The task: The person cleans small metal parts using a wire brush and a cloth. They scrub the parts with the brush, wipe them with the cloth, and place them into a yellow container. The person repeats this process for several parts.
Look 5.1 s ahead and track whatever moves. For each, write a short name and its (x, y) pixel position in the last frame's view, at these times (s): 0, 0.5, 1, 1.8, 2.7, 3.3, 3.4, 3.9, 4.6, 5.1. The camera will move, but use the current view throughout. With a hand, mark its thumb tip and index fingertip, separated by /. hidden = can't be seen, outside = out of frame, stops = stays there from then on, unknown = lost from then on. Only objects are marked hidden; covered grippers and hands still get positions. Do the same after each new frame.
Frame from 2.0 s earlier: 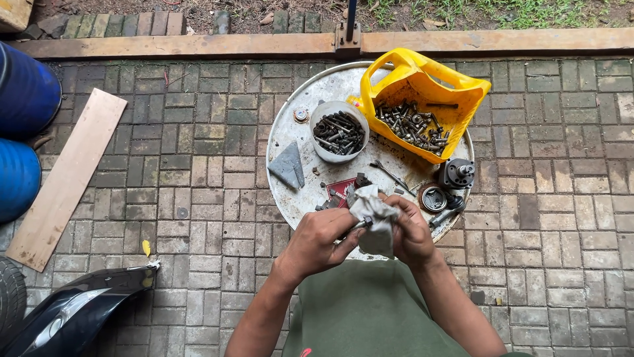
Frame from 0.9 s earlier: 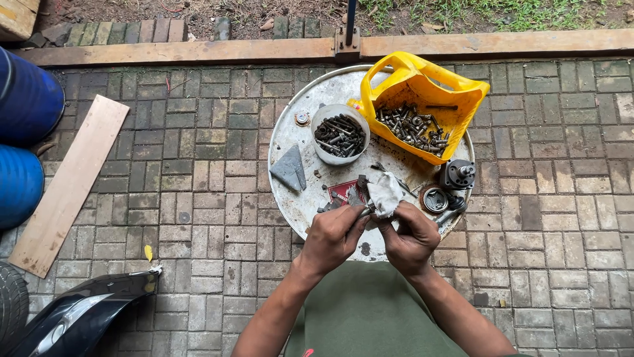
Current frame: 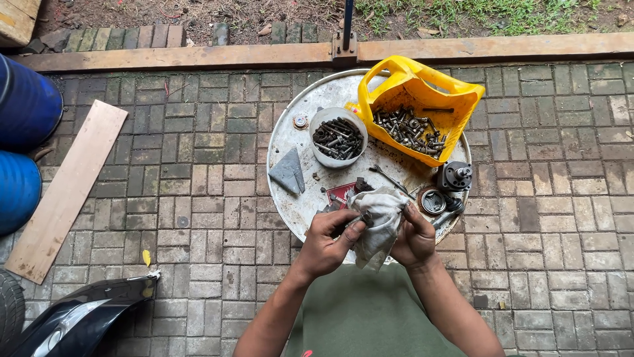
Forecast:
white cloth rag: (377, 223) (388, 217) (368, 229) (363, 255) (364, 236) (348, 236) (355, 233) (356, 215) stops
small metal bolt: (355, 220) hidden hidden hidden (357, 215) (350, 215) (349, 215) (343, 214) (348, 211) hidden
left hand: (362, 219)/(366, 225) (369, 226)/(370, 232) (363, 231)/(357, 241) (361, 234)/(361, 231) (361, 219)/(361, 214) (355, 208)/(356, 212) (354, 212)/(358, 213) (343, 215)/(345, 212) (361, 218)/(357, 206) (325, 195)/(329, 194)
right hand: (404, 210)/(388, 196) (396, 242)/(389, 247) (375, 236)/(372, 228) (364, 244)/(374, 239) (366, 204)/(371, 240) (355, 231)/(364, 226) (361, 220)/(368, 238) (359, 221)/(352, 221) (367, 216)/(351, 217) (392, 194)/(386, 196)

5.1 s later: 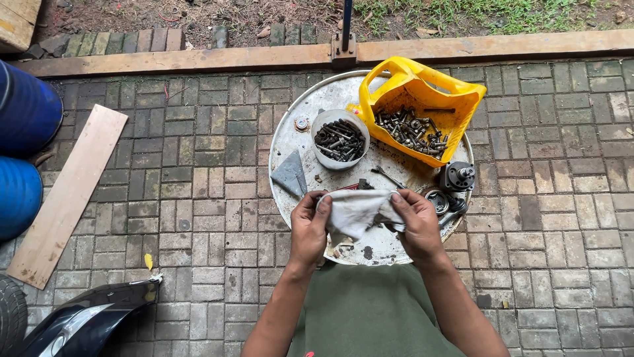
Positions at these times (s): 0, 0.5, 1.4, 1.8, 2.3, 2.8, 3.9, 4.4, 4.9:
white cloth rag: (359, 212) (346, 215) (368, 226) (384, 243) (377, 253) (387, 206) (364, 244) (371, 194) (355, 236)
left hand: (328, 197)/(332, 196) (337, 198)/(340, 190) (372, 236)/(369, 224) (361, 226)/(362, 226) (367, 229)/(365, 230) (357, 222)/(373, 193) (361, 218)/(363, 219) (359, 203)/(364, 196) (340, 203)/(343, 198)
right hand: (395, 194)/(389, 197) (376, 227)/(374, 197) (376, 212)/(387, 227) (402, 206)/(387, 224) (370, 243)/(372, 257) (379, 216)/(376, 213) (367, 216)/(364, 237) (363, 221)/(375, 226) (354, 198)/(342, 211)

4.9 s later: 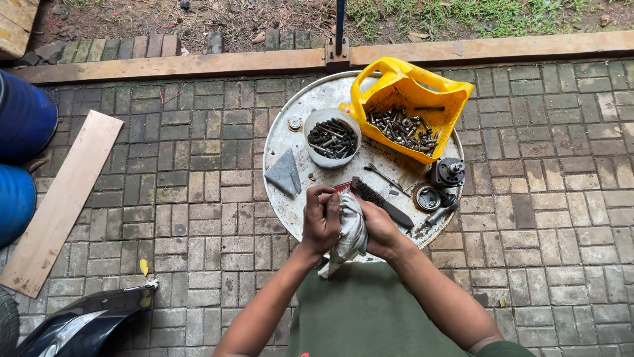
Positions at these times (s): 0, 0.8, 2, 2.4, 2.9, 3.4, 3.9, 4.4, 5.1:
white cloth rag: (348, 230) (343, 219) (365, 207) stops
small metal bolt: hidden (347, 219) (374, 224) (411, 202) (431, 181) (433, 188) (455, 186) (459, 187) (477, 175)
wire brush with dark handle: (381, 202) (381, 202) (390, 194) (443, 172) (460, 145) (449, 180) (479, 162) (487, 149) (488, 137)
left hand: (333, 198)/(335, 193) (338, 214)/(332, 214) (374, 228)/(379, 229) (409, 210)/(415, 213) (433, 190)/(439, 200) (435, 187)/(435, 205) (459, 194)/(453, 211) (464, 195)/(459, 210) (481, 187)/(470, 197)
right hand: (347, 193)/(334, 206) (352, 219)/(343, 216) (404, 221)/(401, 207) (433, 206)/(441, 198) (459, 161)/(454, 174) (462, 170)/(451, 200) (500, 164)/(481, 167) (513, 148)/(491, 154) (515, 137)/(487, 143)

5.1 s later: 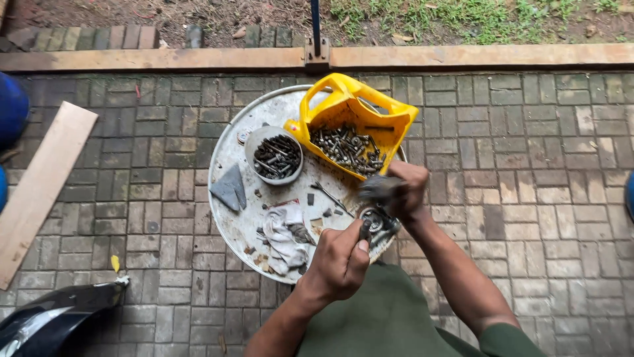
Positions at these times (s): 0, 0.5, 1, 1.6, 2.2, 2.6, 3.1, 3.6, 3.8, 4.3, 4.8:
small metal bolt: (365, 229) (347, 216) (357, 219) (368, 224) (357, 214) (350, 208) hidden hidden hidden hidden (350, 229)
wire brush with dark handle: (381, 190) (392, 190) (410, 193) (420, 196) (387, 216) (384, 212) (383, 216) (387, 197) (396, 209) (389, 200) (435, 172)
left hand: (364, 243)/(358, 250) (348, 227)/(345, 242) (360, 232)/(354, 239) (363, 232)/(372, 250) (372, 231)/(372, 239) (352, 223)/(352, 231) (364, 229)/(368, 241) (363, 230)/(365, 242) (370, 230)/(371, 243) (366, 230)/(363, 242) (346, 239)/(347, 251)
right hand: (399, 196)/(392, 190) (404, 185)/(404, 188) (386, 207)/(387, 209) (372, 229)/(365, 210) (416, 210)/(390, 208) (415, 208)/(391, 200) (399, 210)/(387, 202) (413, 188)/(388, 182) (394, 217)/(392, 191) (394, 186)/(385, 186) (435, 173)/(402, 186)

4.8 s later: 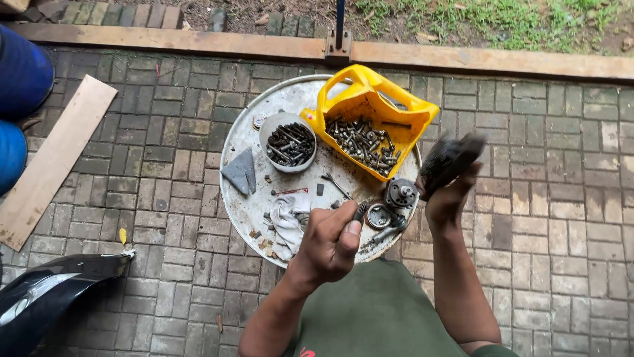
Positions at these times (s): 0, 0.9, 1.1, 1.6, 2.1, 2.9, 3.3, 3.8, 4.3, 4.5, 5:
small metal bolt: (359, 213) (376, 216) (369, 211) (353, 214) (354, 205) (352, 206) (355, 217) (358, 213) (356, 211) (358, 217) (361, 220)
wire brush with dark handle: (451, 163) (447, 190) (418, 193) (372, 219) (399, 200) (427, 211) (387, 181) (405, 185) (409, 183) (399, 197) (408, 175)
left hand: (355, 223)/(354, 236) (366, 223)/(384, 239) (366, 215)/(374, 234) (357, 221)/(351, 225) (356, 222)/(352, 224) (351, 225)/(348, 227) (353, 235)/(354, 233) (355, 231)/(356, 231) (350, 228)/(359, 228) (355, 240)/(362, 234) (355, 238)/(358, 237)
right hand: (451, 163)/(414, 175) (375, 227)/(383, 207) (483, 216)/(410, 202) (381, 221)/(372, 237) (401, 190)/(408, 208) (435, 197)/(429, 209) (408, 190)/(398, 186) (405, 176)/(401, 191) (412, 170)/(406, 189) (393, 189)/(397, 201) (433, 185)/(410, 187)

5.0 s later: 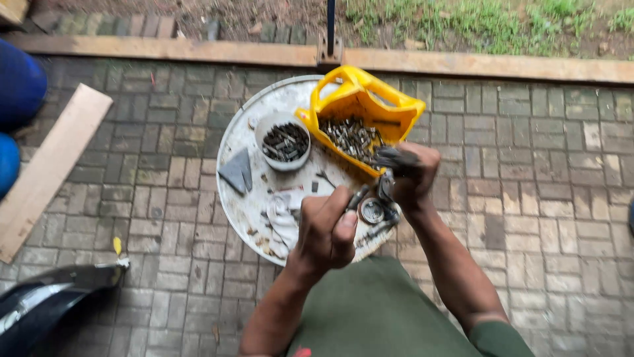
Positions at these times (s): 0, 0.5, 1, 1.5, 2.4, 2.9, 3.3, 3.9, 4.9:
small metal bolt: (356, 198) (362, 210) (369, 220) (377, 224) (369, 245) (365, 221) (356, 229) (364, 211) (367, 199)
wire brush with dark handle: (398, 162) (431, 182) (420, 189) (427, 210) (392, 212) (395, 237) (391, 194) (420, 187) (421, 181)
left hand: (350, 214)/(353, 217) (361, 226)/(359, 228) (376, 227)/(368, 226) (372, 230)/(375, 231) (363, 254)/(359, 251) (353, 222)/(370, 212) (351, 233)/(361, 225) (362, 216)/(367, 215) (365, 202)/(373, 225)
right hand: (421, 168)/(401, 175) (450, 181)/(399, 202) (375, 222)/(380, 207) (380, 226)/(383, 216) (410, 210)/(411, 211) (403, 236)/(405, 220) (413, 200)/(410, 194) (370, 229)/(381, 203) (398, 199)/(400, 198)

